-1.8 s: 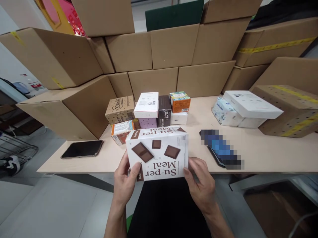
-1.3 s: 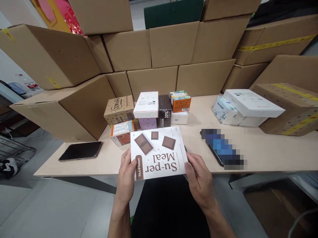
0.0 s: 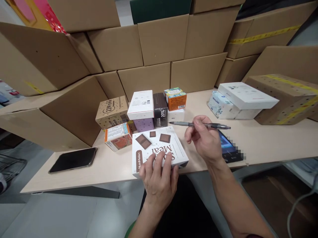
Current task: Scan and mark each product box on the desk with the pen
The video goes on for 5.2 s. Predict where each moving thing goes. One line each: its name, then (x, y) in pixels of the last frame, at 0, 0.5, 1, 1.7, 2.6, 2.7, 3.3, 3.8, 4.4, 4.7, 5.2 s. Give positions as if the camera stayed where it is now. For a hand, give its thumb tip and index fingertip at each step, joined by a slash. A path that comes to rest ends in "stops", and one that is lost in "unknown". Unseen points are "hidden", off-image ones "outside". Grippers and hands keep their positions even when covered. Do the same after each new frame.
white Su-per Meal chocolate box: (159, 149) (158, 149) (157, 149) (160, 149) (160, 146) (160, 147) (150, 148) (147, 148) stops
pen: (200, 125) (185, 128) (180, 129) (198, 132) (175, 142) stops
black handheld scanner: (227, 145) (227, 145) (227, 145) (227, 145) (216, 142) (216, 142) (179, 149) (171, 151) stops
left hand: (173, 165)/(172, 153) (174, 165)/(173, 151) (174, 165)/(174, 152) (174, 163)/(172, 153) (173, 158)/(172, 149) (173, 158)/(173, 149) (169, 162)/(163, 145) (167, 163)/(160, 142) (167, 164)/(160, 141) (166, 163)/(158, 141) (167, 162)/(156, 142)
right hand: (195, 120)/(190, 122) (171, 130)/(172, 133) (169, 132)/(169, 136) (190, 129)/(185, 123) (210, 153)/(228, 138) (212, 149)/(228, 138) (179, 163)/(196, 142) (173, 166)/(188, 143) stops

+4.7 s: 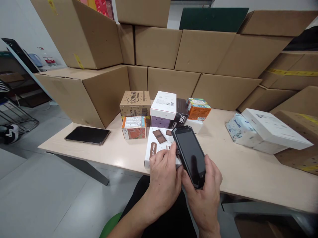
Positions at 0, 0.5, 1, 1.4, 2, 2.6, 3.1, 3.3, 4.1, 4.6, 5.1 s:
white Su-per Meal chocolate box: (161, 145) (162, 145) (172, 149) (172, 150) (182, 152) (261, 122) (222, 121) stops
black handheld scanner: (190, 155) (191, 156) (225, 166) (224, 167) (231, 170) stops
flat white power bank box: (276, 129) (276, 129) (276, 129) (276, 129) (276, 129) (276, 129) (276, 129) (267, 123) (170, 150) (172, 149) (172, 148)
left hand: (177, 166)/(176, 143) (177, 165)/(175, 142) (181, 166)/(179, 147) (151, 158)/(144, 143) (150, 166)/(150, 147) (174, 162)/(176, 149) (176, 163)/(178, 152) (176, 163)/(179, 153) (138, 147)/(138, 137) (145, 148)/(142, 138) (148, 150)/(151, 144)
right hand: (183, 170)/(206, 154) (183, 171)/(206, 155) (218, 173)/(241, 165) (219, 174)/(231, 166) (208, 174)/(208, 159) (252, 137)/(285, 132) (244, 124)/(260, 121) (255, 132)/(270, 127) (194, 157)/(193, 141) (194, 150)/(195, 143) (200, 151)/(195, 145)

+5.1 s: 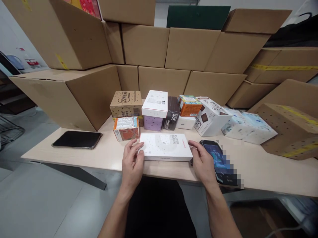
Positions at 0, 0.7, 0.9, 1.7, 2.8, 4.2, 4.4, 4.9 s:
pen: hidden (191, 137) (197, 145) (192, 147) (188, 146) (185, 154) stops
black handheld scanner: (221, 163) (221, 163) (221, 163) (221, 163) (221, 163) (215, 159) (215, 160) (185, 153)
flat white power bank box: (165, 146) (161, 148) (161, 149) (158, 149) (156, 148) (160, 149) (160, 150) (154, 151)
left hand: (141, 150)/(144, 144) (144, 159)/(152, 154) (169, 165)/(177, 159) (176, 166)/(180, 160) (176, 166)/(180, 160) (174, 166)/(178, 161) (174, 166)/(178, 160) (167, 163)/(172, 156)
right hand: (193, 147)/(188, 142) (192, 147)/(187, 141) (199, 147)/(194, 141) (183, 142)/(179, 144) (175, 143)/(174, 149) (209, 166)/(225, 157) (210, 167)/(229, 158) (179, 166)/(199, 153)

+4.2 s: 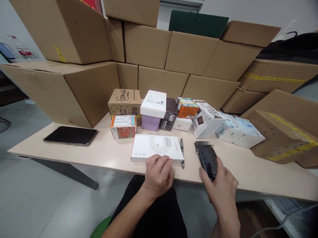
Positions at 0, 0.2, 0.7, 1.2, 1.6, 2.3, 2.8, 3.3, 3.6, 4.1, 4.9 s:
black handheld scanner: (208, 160) (209, 160) (181, 153) (177, 156) (175, 157) (174, 157) (184, 157) (206, 159) (206, 159) (209, 160) (209, 160)
flat white power bank box: (157, 148) (156, 149) (151, 150) (147, 148) (146, 148) (147, 149) (152, 150) (154, 151) (154, 151) (155, 148) (198, 131)
left hand: (169, 166)/(173, 160) (169, 166)/(174, 160) (162, 162)/(168, 155) (162, 159)/(164, 147) (161, 159)/(164, 149) (160, 159)/(163, 149) (160, 159)/(163, 149) (164, 160)/(166, 154) (164, 162)/(166, 155) (138, 151)/(134, 145) (159, 157)/(159, 145)
right hand: (202, 167)/(218, 158) (203, 168)/(221, 159) (174, 166)/(194, 153) (173, 170)/(191, 155) (173, 170)/(188, 154) (173, 170)/(188, 155) (180, 170)/(198, 154) (202, 167)/(215, 156) (200, 166)/(210, 157) (175, 157)/(178, 151) unknown

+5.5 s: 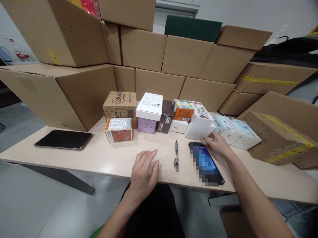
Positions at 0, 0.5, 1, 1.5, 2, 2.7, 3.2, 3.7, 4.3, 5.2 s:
blue and white tissue pack: (225, 128) (225, 127) (248, 130) (150, 150) (148, 146) (148, 151) (150, 144) (151, 143) (150, 142) (145, 148)
left hand: (156, 162)/(159, 151) (157, 163)/(160, 152) (153, 162)/(157, 152) (131, 148)/(129, 139) (132, 152)/(134, 146) (135, 150)/(131, 139) (138, 155)/(127, 139) (138, 155)/(132, 137) (138, 158)/(143, 148) (140, 155)/(142, 144)
right hand: (204, 139)/(205, 136) (216, 131)/(226, 129) (243, 142)/(269, 133) (167, 159)/(174, 139) (170, 159)/(171, 146) (168, 159)/(168, 144) (169, 162)/(171, 155) (169, 165)/(175, 160) (171, 163)/(172, 149) (178, 157)/(175, 149)

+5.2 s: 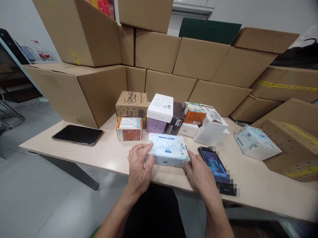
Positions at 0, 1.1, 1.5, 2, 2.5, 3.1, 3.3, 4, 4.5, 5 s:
pen: hidden (208, 148) (189, 141) (187, 142) (211, 148) (190, 159) (185, 161) (185, 161) hidden hidden
black handheld scanner: (218, 170) (218, 170) (218, 170) (218, 170) (218, 170) (218, 170) (218, 170) (212, 167) (175, 156) (173, 155)
blue and white tissue pack: (168, 149) (167, 150) (166, 150) (165, 150) (167, 150) (168, 150) (168, 149) (168, 150) (156, 146) (155, 145)
left hand: (150, 156)/(152, 145) (155, 160)/(161, 151) (158, 160)/(163, 150) (159, 161)/(163, 151) (161, 162)/(163, 151) (159, 159)/(163, 149) (159, 158)/(164, 148) (159, 161)/(164, 151) (157, 161)/(160, 147) (157, 161)/(161, 144)
right hand: (187, 161)/(184, 153) (192, 140)/(188, 139) (174, 138)/(174, 143) (173, 139)/(173, 145) (194, 138)/(192, 139) (195, 159)/(184, 149) (199, 157)/(196, 146) (206, 174)/(224, 165) (166, 167)/(184, 154) (165, 167)/(186, 154)

